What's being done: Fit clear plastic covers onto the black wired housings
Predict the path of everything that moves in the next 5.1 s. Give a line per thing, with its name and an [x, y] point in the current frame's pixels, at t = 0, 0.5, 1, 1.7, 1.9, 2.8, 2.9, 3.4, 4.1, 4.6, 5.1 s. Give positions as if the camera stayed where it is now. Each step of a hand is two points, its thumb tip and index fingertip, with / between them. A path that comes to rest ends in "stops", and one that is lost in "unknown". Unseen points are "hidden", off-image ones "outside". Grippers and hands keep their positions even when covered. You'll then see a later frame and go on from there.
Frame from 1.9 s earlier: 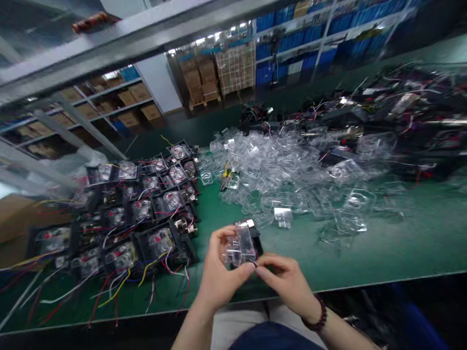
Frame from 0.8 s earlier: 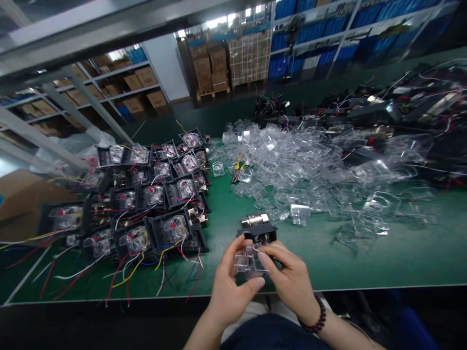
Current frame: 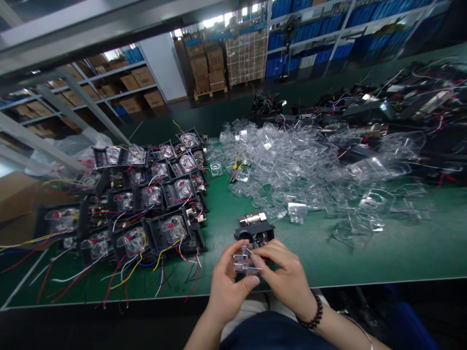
clear plastic cover: [247, 261] [247, 262] [247, 263] [248, 262] [250, 263] [249, 262] [250, 262] [253, 264] [262, 269] [265, 257] [252, 258]
left hand: [258, 279]/[244, 243] [256, 281]/[244, 243] [258, 282]/[246, 247] [257, 282]/[246, 244] [260, 282]/[248, 245] [256, 278]/[236, 238] [258, 277]/[237, 238] [246, 264]/[248, 245] [268, 295]/[282, 294] [260, 258]/[262, 248] [255, 261]/[248, 245]
right hand: [254, 255]/[250, 261] [255, 255]/[251, 260] [255, 254]/[253, 262] [256, 254]/[252, 258] [259, 253]/[255, 257] [260, 254]/[254, 254] [260, 251]/[260, 255] [258, 256]/[262, 261] [275, 271]/[267, 267] [280, 291]/[276, 290] [287, 277]/[278, 272]

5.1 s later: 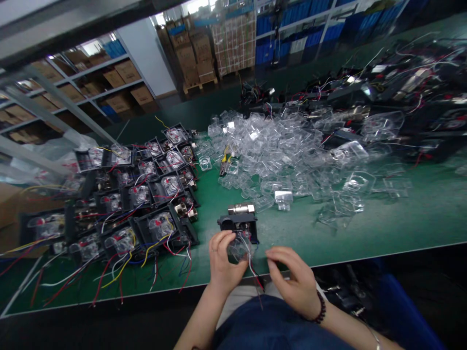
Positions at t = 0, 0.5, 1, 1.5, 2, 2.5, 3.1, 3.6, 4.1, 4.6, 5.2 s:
clear plastic cover: [239, 247] [236, 249] [234, 249] [234, 250] [234, 250] [241, 261] [246, 256] [242, 250] [241, 245] [242, 237] [242, 231]
left hand: [243, 249]/[234, 235] [243, 258]/[229, 235] [240, 256]/[232, 240] [238, 255]/[231, 241] [240, 255]/[232, 242] [250, 267]/[238, 246] [250, 262]/[239, 243] [242, 254]/[246, 241] [239, 257]/[250, 253] [237, 244]/[246, 233] [235, 236]/[215, 214]
right hand: [271, 262]/[262, 258] [255, 255]/[248, 255] [245, 253]/[240, 255] [245, 248]/[244, 256] [243, 249]/[242, 256] [253, 255]/[254, 261] [260, 265]/[251, 267] [261, 290]/[251, 298] [260, 294]/[254, 303] [266, 249]/[257, 244] [244, 239]/[247, 219]

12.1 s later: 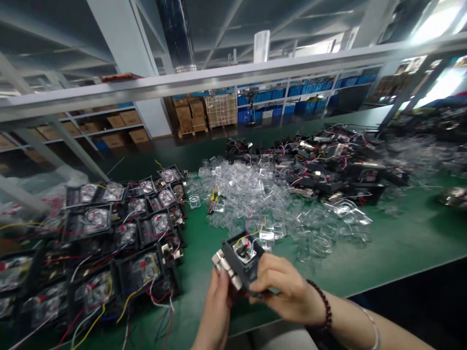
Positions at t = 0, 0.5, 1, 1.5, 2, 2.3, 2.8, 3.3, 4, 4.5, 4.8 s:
black wired housing with metal fitting: [240, 260] [231, 279] [228, 266] stops
left hand: [222, 266]/[231, 252] [222, 287]/[217, 265] [218, 271]/[215, 257] [249, 299]/[254, 300] [235, 324]/[243, 324] [232, 306]/[236, 307] [222, 293]/[224, 285] [228, 295]/[233, 300] [233, 291]/[231, 298] [234, 299]/[238, 294] [235, 297]/[237, 303]
right hand: [251, 291]/[251, 298] [237, 297]/[228, 294] [253, 280]/[245, 278] [264, 273]/[251, 282] [241, 310]/[222, 296] [235, 311]/[221, 299] [233, 291]/[230, 300] [232, 297]/[234, 310] [236, 296]/[237, 307] [238, 295]/[236, 302] [236, 299]/[236, 308]

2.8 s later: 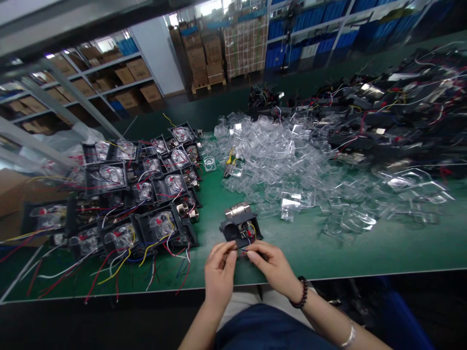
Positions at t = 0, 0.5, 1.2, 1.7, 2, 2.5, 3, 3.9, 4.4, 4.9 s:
left hand: [235, 252]/[237, 244] [241, 254]/[245, 258] [246, 251]/[243, 255] [246, 259]/[251, 255] [248, 257]/[250, 261] [246, 258]/[246, 255] [240, 251]/[245, 257] [235, 252]/[243, 258] [241, 259]/[246, 250] [244, 254]/[244, 253]
right hand: [246, 251]/[242, 257] [245, 257]/[246, 266] [249, 257]/[249, 264] [251, 256]/[249, 260] [249, 259]/[248, 265] [248, 259]/[249, 268] [250, 256]/[250, 268] [248, 256]/[245, 264] [251, 252]/[249, 258] [247, 256]/[243, 259]

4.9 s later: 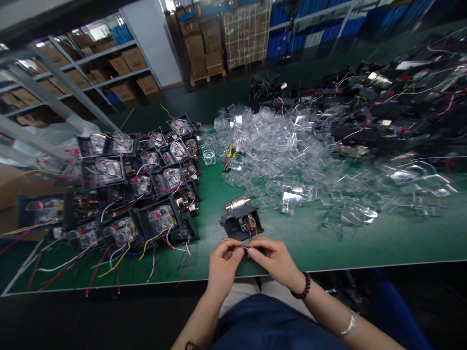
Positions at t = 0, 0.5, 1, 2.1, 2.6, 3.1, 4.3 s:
clear plastic cover: hidden hidden hidden [271, 201] [265, 206] [257, 213] [243, 251]
left hand: [244, 247]/[243, 247] [242, 251]/[246, 247] [243, 248]/[246, 252] [242, 249]/[245, 257] [270, 205]/[269, 195] [246, 207]/[247, 202] [250, 266]/[234, 232]
right hand: [246, 249]/[243, 252] [247, 251]/[247, 255] [248, 249]/[248, 257] [249, 251]/[248, 260] [257, 244]/[253, 252] [254, 248]/[250, 257] [249, 241]/[244, 244]

